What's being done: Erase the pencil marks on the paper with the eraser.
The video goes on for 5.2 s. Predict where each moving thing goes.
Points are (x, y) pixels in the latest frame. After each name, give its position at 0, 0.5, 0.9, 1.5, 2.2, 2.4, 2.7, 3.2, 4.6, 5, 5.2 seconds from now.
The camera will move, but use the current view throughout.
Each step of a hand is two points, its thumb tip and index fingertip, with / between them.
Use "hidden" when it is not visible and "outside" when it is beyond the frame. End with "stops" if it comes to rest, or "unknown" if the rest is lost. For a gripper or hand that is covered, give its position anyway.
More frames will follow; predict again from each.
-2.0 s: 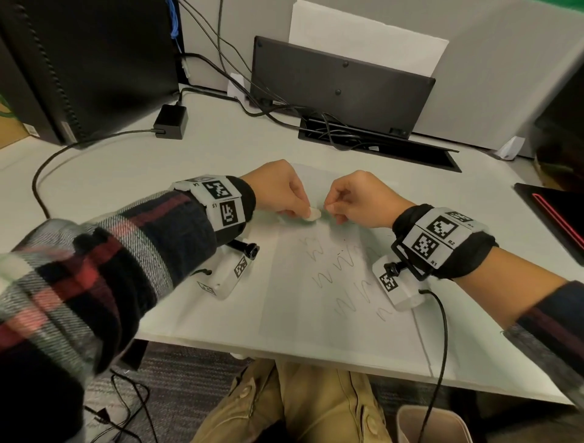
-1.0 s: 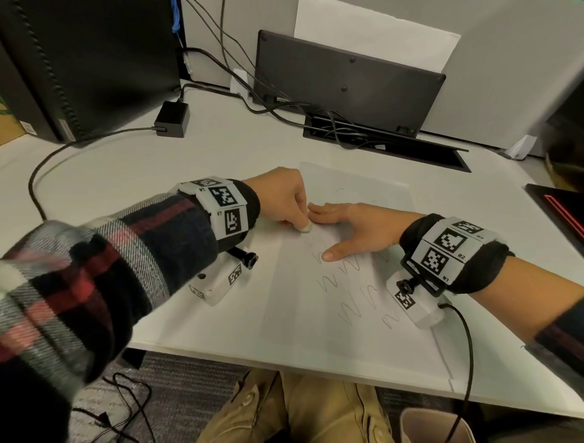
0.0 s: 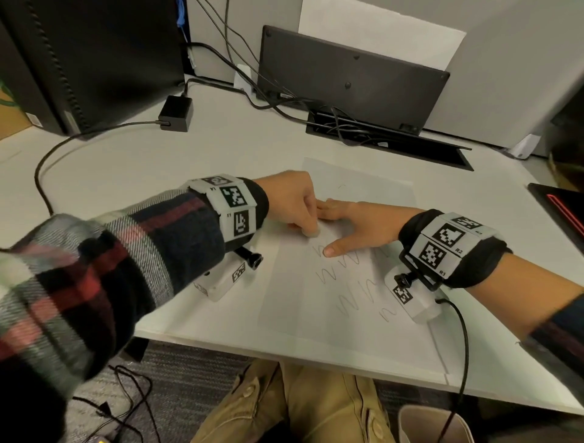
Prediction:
small white eraser: (313, 232) (306, 223) (312, 239) (306, 218) (313, 222) (312, 221) (316, 223) (327, 240) (306, 223) (309, 228) (314, 238)
left hand: (318, 231)/(315, 230) (314, 225)/(309, 222) (317, 238)/(312, 237) (314, 217)/(308, 216) (319, 223)/(316, 224) (320, 222)/(316, 222) (322, 224)/(319, 221) (331, 235)/(327, 235) (310, 223)/(304, 221) (316, 229)/(311, 227) (321, 236)/(318, 235)
right hand: (319, 253)/(306, 208) (321, 251)/(308, 205) (320, 251)/(308, 206) (326, 253)/(313, 203) (324, 256)/(308, 206) (325, 257)/(308, 206) (330, 258)/(312, 205) (332, 257)/(311, 207) (331, 261)/(312, 219) (326, 265)/(308, 215) (326, 266)/(306, 217)

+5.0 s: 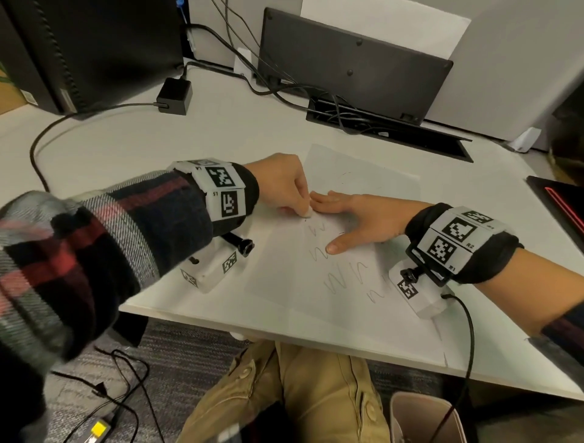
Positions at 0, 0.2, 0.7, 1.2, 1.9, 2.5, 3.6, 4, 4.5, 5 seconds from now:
small white eraser: (307, 213) (312, 222) (317, 232) (315, 227) (322, 216) (321, 223) (330, 221) (334, 229) (323, 203) (329, 222)
left hand: (314, 213)/(309, 212) (319, 221)/(316, 220) (323, 231)/(320, 228) (320, 225)/(319, 224) (328, 213)/(324, 211) (328, 221)/(324, 221) (333, 219)/(331, 218) (337, 226)/(334, 225) (329, 203)/(325, 200) (337, 222)/(333, 220)
right hand: (323, 249)/(306, 201) (324, 251)/(304, 203) (324, 249)/(306, 203) (323, 249)/(305, 202) (325, 248)/(305, 205) (331, 249)/(316, 197) (331, 249)/(309, 207) (331, 248)/(312, 206) (339, 245)/(326, 192) (337, 247)/(325, 194)

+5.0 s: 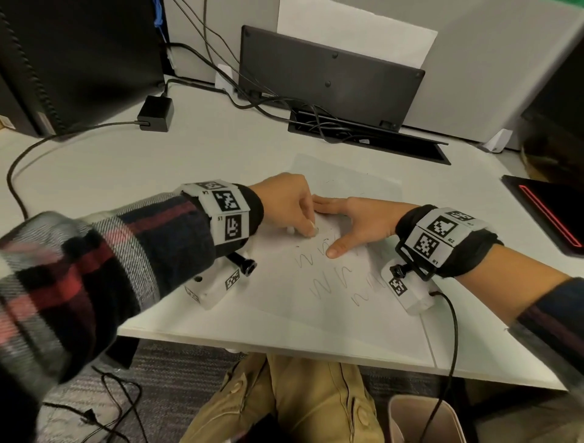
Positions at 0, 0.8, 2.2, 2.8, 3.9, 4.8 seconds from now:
small white eraser: (312, 231) (295, 211) (294, 237) (290, 228) (297, 223) (303, 234)
sheet of paper with pencil scribbles: (331, 248) (330, 237) stops
left hand: (320, 230)/(316, 229) (299, 213)/(295, 210) (300, 234)/(298, 231) (298, 229)/(293, 227) (303, 223)/(300, 221) (307, 232)/(304, 229)
right hand: (322, 255)/(308, 203) (315, 257)/(302, 209) (308, 256)/(298, 206) (309, 257)/(298, 206) (315, 255)/(305, 203) (315, 257)/(304, 205)

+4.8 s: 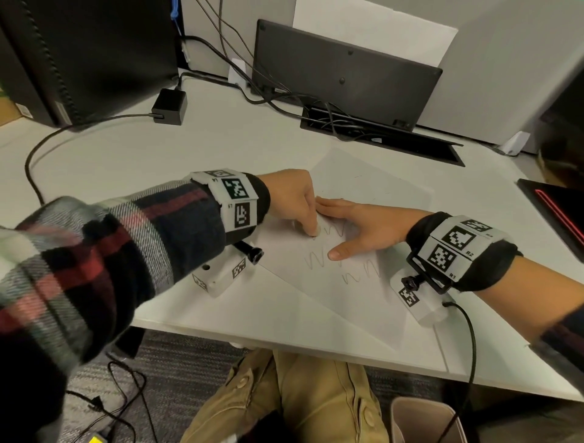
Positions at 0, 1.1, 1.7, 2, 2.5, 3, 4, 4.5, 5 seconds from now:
small white eraser: (314, 232) (315, 217) (314, 241) (310, 219) (318, 222) (305, 229) (308, 243) (311, 251) (308, 241)
left hand: (319, 230)/(315, 227) (319, 219)/(315, 217) (318, 236)/(315, 235) (317, 221)/(312, 219) (322, 224)/(319, 223) (312, 230)/(307, 230) (315, 242)/(309, 242) (316, 246)/(309, 248) (313, 240)/(308, 242)

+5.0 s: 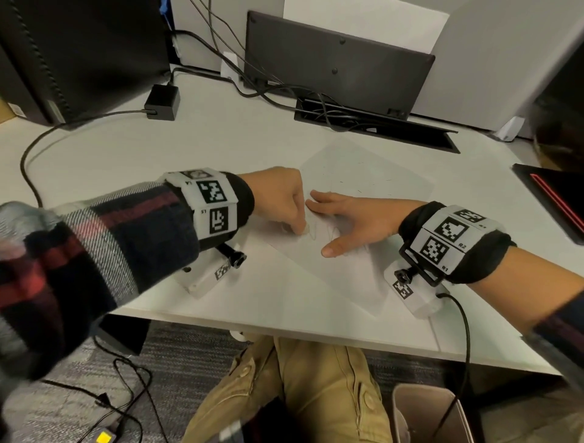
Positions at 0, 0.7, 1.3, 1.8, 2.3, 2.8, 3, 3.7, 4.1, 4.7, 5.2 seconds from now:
small white eraser: (303, 230) (299, 222) (304, 205) (306, 225) (304, 216) (314, 230) (314, 233) (312, 201) (319, 219) (318, 228) (317, 217)
left hand: (308, 229)/(303, 231) (307, 226)/(301, 227) (308, 206)/(302, 201) (316, 223)/(310, 223) (312, 216)/(306, 216) (318, 228)/(313, 230) (317, 230)/(311, 231) (319, 205)/(312, 198) (326, 221)/(322, 221) (323, 227)/(320, 226) (323, 221)/(318, 220)
right hand: (319, 250)/(307, 198) (319, 251)/(307, 197) (323, 248)/(311, 194) (323, 248)/(310, 197) (324, 246)/(312, 196) (323, 250)/(309, 199) (323, 249)/(311, 197) (331, 249)/(318, 192) (329, 252)/(312, 198) stops

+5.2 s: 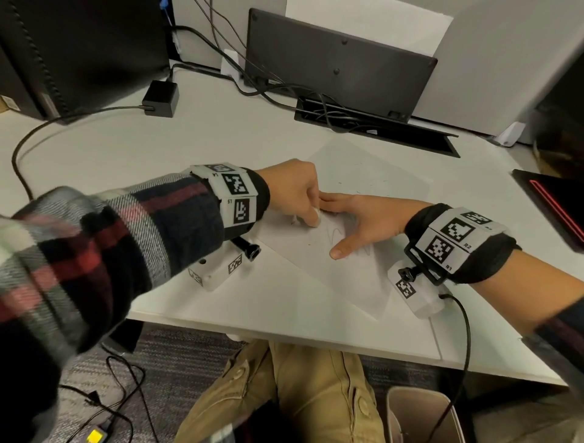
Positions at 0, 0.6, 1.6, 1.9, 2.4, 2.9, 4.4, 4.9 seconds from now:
small white eraser: (315, 219) (311, 198) (315, 209) (315, 215) (293, 206) (333, 205) (329, 219) (331, 234)
left hand: (322, 224)/(317, 223) (319, 202)/(313, 200) (322, 215)/(317, 214) (322, 221)/(317, 220) (303, 212)/(297, 210) (327, 214)/(323, 203) (328, 262)/(332, 198) (327, 263)/(329, 195)
right hand: (326, 257)/(310, 202) (326, 255)/(313, 198) (325, 259)/(309, 202) (326, 260)/(310, 201) (333, 257)/(311, 206) (333, 212)/(333, 209) (325, 224)/(323, 224) (330, 240)/(325, 238)

